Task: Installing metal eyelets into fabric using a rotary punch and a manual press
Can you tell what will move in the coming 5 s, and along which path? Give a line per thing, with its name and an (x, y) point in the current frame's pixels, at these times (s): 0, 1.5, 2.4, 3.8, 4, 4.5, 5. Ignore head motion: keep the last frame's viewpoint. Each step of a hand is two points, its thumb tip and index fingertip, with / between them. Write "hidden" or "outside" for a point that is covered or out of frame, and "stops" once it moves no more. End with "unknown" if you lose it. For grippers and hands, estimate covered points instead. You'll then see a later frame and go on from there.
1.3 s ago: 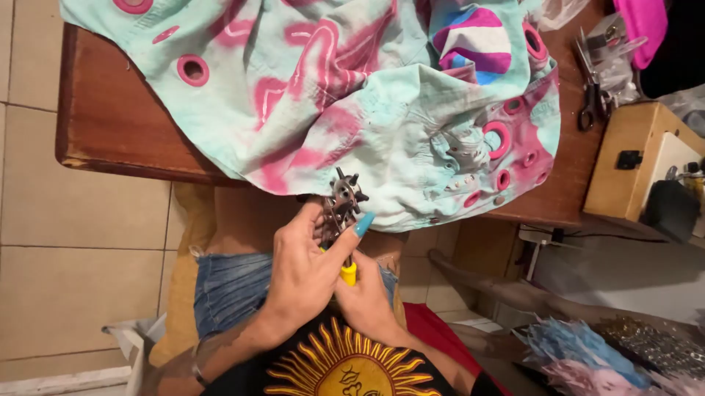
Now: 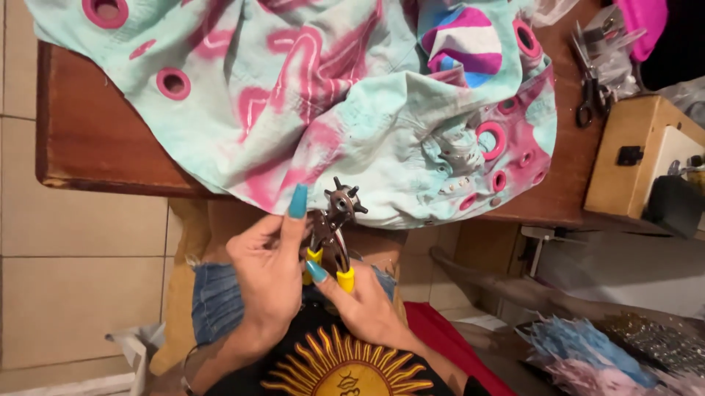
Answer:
mint and pink painted denim garment: (336, 110) (338, 103) (342, 97) (328, 94) stops
yellow-handled rotary punch: (334, 233) (333, 227) (353, 221) (358, 220) (357, 219) (351, 224) (351, 222)
left hand: (301, 213)/(314, 227) (297, 209)/(313, 211) (332, 181)/(316, 235) (319, 191)/(291, 225) (314, 194)/(288, 227) (319, 204)/(313, 163) (314, 197)/(303, 228)
right hand: (315, 277)/(337, 296) (312, 265)/(329, 287) (337, 258)/(321, 257) (346, 253)/(357, 262) (347, 251)/(358, 268) (335, 254)/(343, 260) (333, 257)/(320, 256)

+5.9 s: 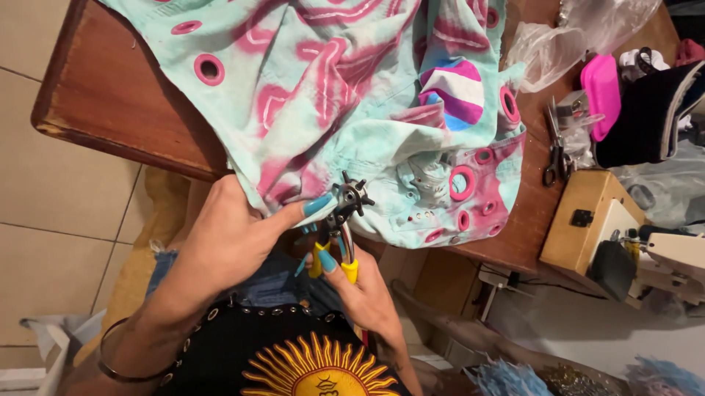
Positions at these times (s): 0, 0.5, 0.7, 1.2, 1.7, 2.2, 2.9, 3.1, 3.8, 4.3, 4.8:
yellow-handled rotary punch: (339, 229) (338, 230) (338, 230) (338, 234) (345, 228) (352, 220) (350, 228) (347, 227) stops
left hand: (315, 203)/(301, 195) (318, 201)/(308, 173) (319, 199)/(310, 169) (322, 207)/(315, 184) (314, 207)/(308, 179) (319, 206)/(313, 181) (332, 192)/(317, 167) (333, 197)/(319, 156) (329, 200)/(305, 153) (331, 200)/(299, 141) (330, 198)/(301, 140)
right hand: (324, 258)/(310, 263) (321, 264)/(303, 264) (320, 265)/(302, 264) (302, 257)/(314, 271) (322, 259)/(303, 261) (329, 249)/(309, 261) (330, 253)/(316, 253) (333, 254)/(335, 259) (331, 255)/(319, 255) stops

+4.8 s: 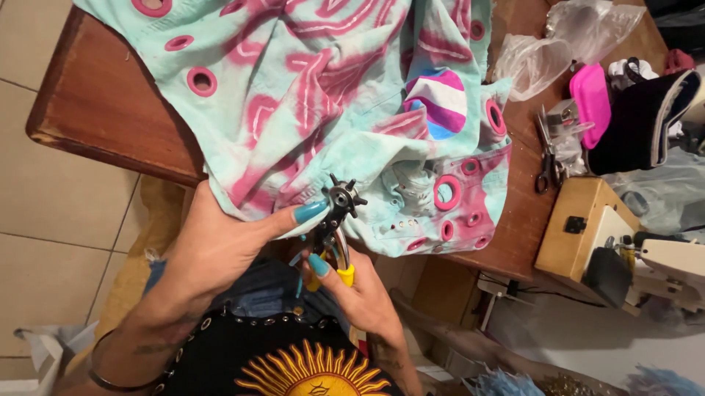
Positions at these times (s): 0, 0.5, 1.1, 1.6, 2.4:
mint and pink painted denim garment: (331, 116) (332, 113) (339, 112) (348, 121) (402, 129)
yellow-handled rotary punch: (333, 233) (336, 237) (330, 239) (479, 284) (533, 206)
left hand: (314, 205)/(288, 149) (317, 211)/(288, 158) (333, 204)/(302, 142) (317, 183)/(298, 128) (251, 178)/(284, 180)
right hand: (315, 262)/(304, 260) (297, 265)/(308, 267) (311, 271)/(297, 272) (461, 315)/(437, 283) (527, 234)/(555, 209)

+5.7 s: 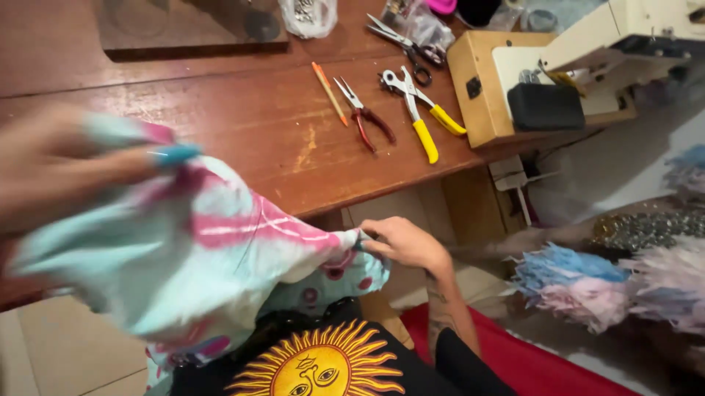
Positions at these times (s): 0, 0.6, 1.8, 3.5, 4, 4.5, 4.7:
mint and pink painted denim garment: (193, 253) (208, 261) (212, 268) (225, 267) (218, 235) (243, 245) (232, 245)
blue manual press on wooden base: (193, 22) (193, 22) outside (192, 83) stops
left hand: (190, 162)/(167, 203) (150, 248)/(147, 269) (196, 253)/(192, 280) (218, 271)/(186, 304) (156, 197)/(173, 195) (201, 227)/(218, 217) (175, 229)/(189, 227)
right hand: (361, 241)/(363, 235) outside outside outside unknown

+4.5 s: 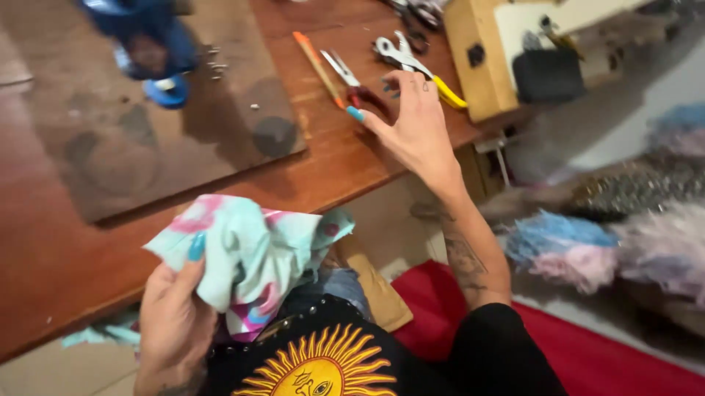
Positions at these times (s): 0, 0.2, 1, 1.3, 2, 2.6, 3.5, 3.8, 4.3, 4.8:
mint and pink painted denim garment: (248, 262) (237, 265) (239, 273) stops
red-handled needle-nose pliers: (355, 86) (350, 85) (420, 175) (403, 177) (377, 184) (364, 188) (249, 177) (240, 190) (246, 197) (291, 179)
small metal eyelet: hidden hidden hidden hidden hidden hidden (134, 207) (137, 214) (159, 219) (236, 173)
left hand: (199, 254)/(215, 237) (169, 264)/(184, 256) (219, 70)/(217, 72) (205, 67)/(214, 77) (204, 94)/(207, 85) (199, 118)/(197, 126) (99, 191)/(131, 200) (102, 204)/(140, 208) (119, 214)/(160, 209) (96, 239)/(116, 239)
right hand: (360, 110)/(385, 87) (343, 106)/(377, 94) (413, 184)/(390, 192) (395, 193)/(376, 198) (370, 195)/(351, 209) (357, 203)/(342, 212) (259, 185)/(267, 175) (248, 196)/(259, 187) (255, 205)/(268, 194) (293, 188)/(305, 186)

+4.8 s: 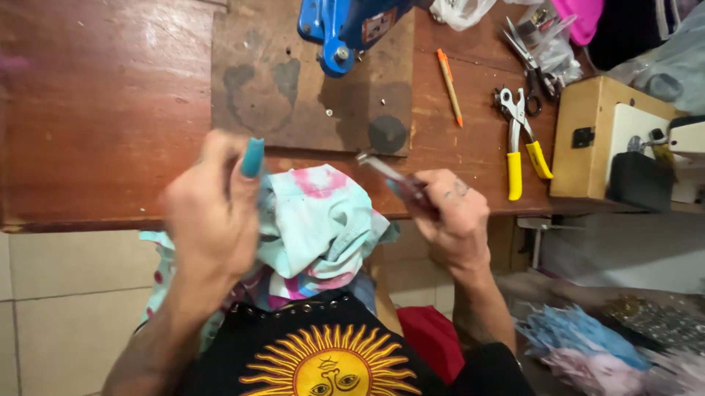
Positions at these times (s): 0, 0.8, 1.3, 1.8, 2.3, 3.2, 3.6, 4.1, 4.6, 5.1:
mint and pink painted denim garment: (303, 236) (337, 293) (381, 353) (340, 296) (354, 283) (364, 280) (361, 274) (353, 270) (352, 265) (348, 252)
red-handled needle-nose pliers: (403, 183) (364, 173) (612, 252) (436, 164) (427, 200) (469, 247) (476, 249) (459, 243) (462, 245) (469, 175)
small metal eyelet: (361, 157) (355, 114) (704, 197) (420, 118) hidden hidden hidden hidden hidden hidden
left hand: (262, 165)/(262, 171) (340, 275)/(331, 284) (438, 350)/(429, 319) (381, 264)/(369, 262) (419, 236)/(390, 240) (424, 214)/(402, 223) (415, 222)/(390, 234) (384, 309)/(358, 298) (391, 296)/(355, 291) (384, 270)/(376, 272)
right hand: (405, 192)/(417, 195) (363, 209)/(358, 200) (554, 276)/(539, 271) (419, 182)/(428, 182) (415, 211)/(418, 199) (453, 261)/(429, 242) (463, 273)/(445, 251) (438, 266)/(460, 247) (458, 260)/(466, 242) (443, 196)/(439, 188)

